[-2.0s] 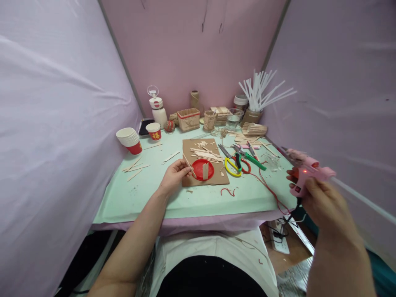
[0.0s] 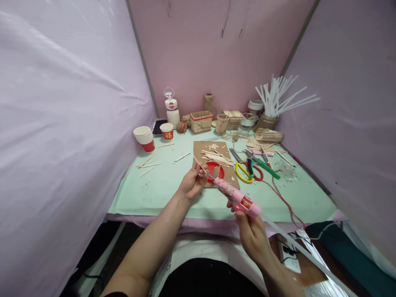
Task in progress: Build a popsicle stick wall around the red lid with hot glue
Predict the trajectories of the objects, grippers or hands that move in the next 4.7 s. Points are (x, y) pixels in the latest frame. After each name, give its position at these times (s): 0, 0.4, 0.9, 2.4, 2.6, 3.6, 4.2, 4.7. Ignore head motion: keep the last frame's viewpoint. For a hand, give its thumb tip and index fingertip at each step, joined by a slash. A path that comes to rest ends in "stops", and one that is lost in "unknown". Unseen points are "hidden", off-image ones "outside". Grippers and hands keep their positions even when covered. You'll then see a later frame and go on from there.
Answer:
pink hot glue gun: (238, 197) (238, 197) (238, 197) (251, 199) (247, 201) (245, 202) (253, 196) (249, 187)
wooden popsicle stick: (201, 167) (201, 167) (201, 166) (202, 171) (203, 176) (203, 178) (206, 173) (215, 181)
left hand: (201, 164)/(199, 165) (201, 164)/(200, 165) (201, 164)/(200, 165) (206, 171)/(202, 174) (208, 175)/(201, 178) (208, 176)/(201, 181) (208, 171)/(206, 175) (217, 180)/(213, 181)
right hand: (237, 209)/(229, 207) (237, 209)/(228, 207) (237, 208)/(228, 206) (254, 209)/(241, 215) (252, 210)/(240, 219) (249, 209)/(239, 221) (255, 204)/(242, 208) (248, 194)/(239, 200)

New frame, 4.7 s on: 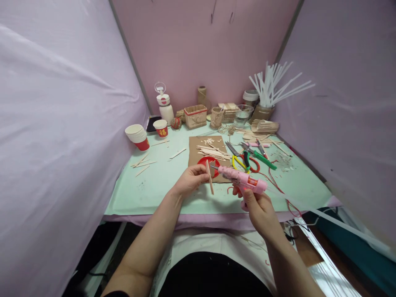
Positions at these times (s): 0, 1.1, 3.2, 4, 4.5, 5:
pink hot glue gun: (244, 180) (243, 184) hidden (288, 175) (291, 178) (291, 178)
wooden popsicle stick: (210, 177) (208, 174) (207, 168) stops
left hand: (211, 175)/(208, 176) (210, 173)/(206, 174) (205, 170)/(209, 171) stops

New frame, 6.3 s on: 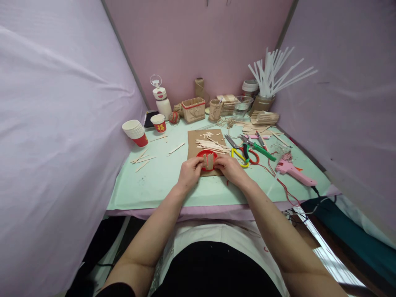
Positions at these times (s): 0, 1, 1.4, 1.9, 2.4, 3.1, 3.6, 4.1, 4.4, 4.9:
right hand: (216, 164)/(209, 167) (215, 164)/(208, 167) (215, 164)/(208, 167) (215, 164)/(209, 168) (216, 165)/(211, 164) (216, 164)/(211, 167) (216, 164)/(211, 167) (215, 163)/(210, 166) (218, 162)/(212, 163) (231, 155)/(225, 154)

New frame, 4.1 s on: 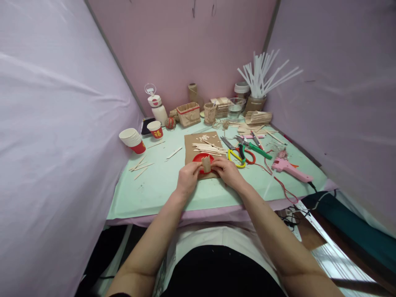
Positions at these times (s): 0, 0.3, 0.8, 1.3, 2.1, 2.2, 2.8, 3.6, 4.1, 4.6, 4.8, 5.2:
wooden popsicle stick: (204, 165) (203, 166) (198, 160) (201, 162) (206, 166) stops
left hand: (200, 166)/(204, 165) (198, 168)/(202, 168) (197, 168)/(198, 170) (202, 169)/(204, 172) (195, 166)/(201, 164) (194, 166)/(200, 164) (201, 166)/(205, 167) (208, 166)/(208, 168) stops
right hand: (212, 166)/(207, 169) (214, 165)/(208, 166) (226, 157)/(221, 156) (226, 157)/(221, 156) (223, 159)/(217, 159) (224, 158)/(219, 158) (222, 161)/(216, 161) (217, 165)/(213, 169) (217, 166)/(214, 171) (216, 165)/(213, 172) stops

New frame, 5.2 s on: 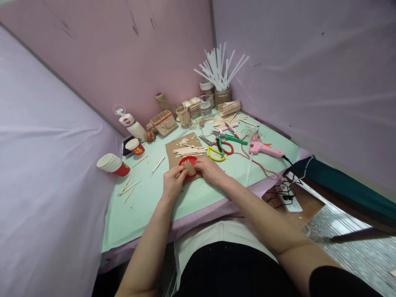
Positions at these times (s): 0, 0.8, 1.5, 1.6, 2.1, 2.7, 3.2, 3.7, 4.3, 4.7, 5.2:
left hand: (187, 169)/(188, 175) (187, 169)/(188, 174) (189, 169)/(190, 171) (189, 169)/(190, 171) (190, 169)/(190, 173) (189, 169)/(190, 173) (176, 166)/(182, 166) (180, 169)/(183, 168) (173, 161)/(177, 161) stops
right hand: (194, 168)/(194, 175) (193, 170)/(191, 173) (192, 170)/(191, 174) (192, 170)/(189, 172) (191, 171)/(186, 172) (193, 170)/(189, 173) (197, 167)/(190, 168) (207, 151)/(202, 150) (191, 146)/(193, 144) unknown

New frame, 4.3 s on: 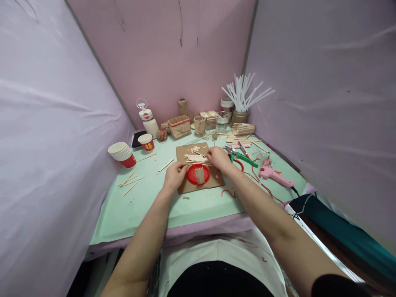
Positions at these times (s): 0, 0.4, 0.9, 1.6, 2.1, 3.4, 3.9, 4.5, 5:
wooden popsicle stick: hidden hidden (214, 147) (194, 181) (194, 181) (195, 177) stops
left hand: (186, 165)/(189, 165) (186, 166)/(188, 167) (186, 166)/(189, 166) (198, 186)/(199, 186) (198, 186)/(199, 184) (194, 179)/(198, 180) stops

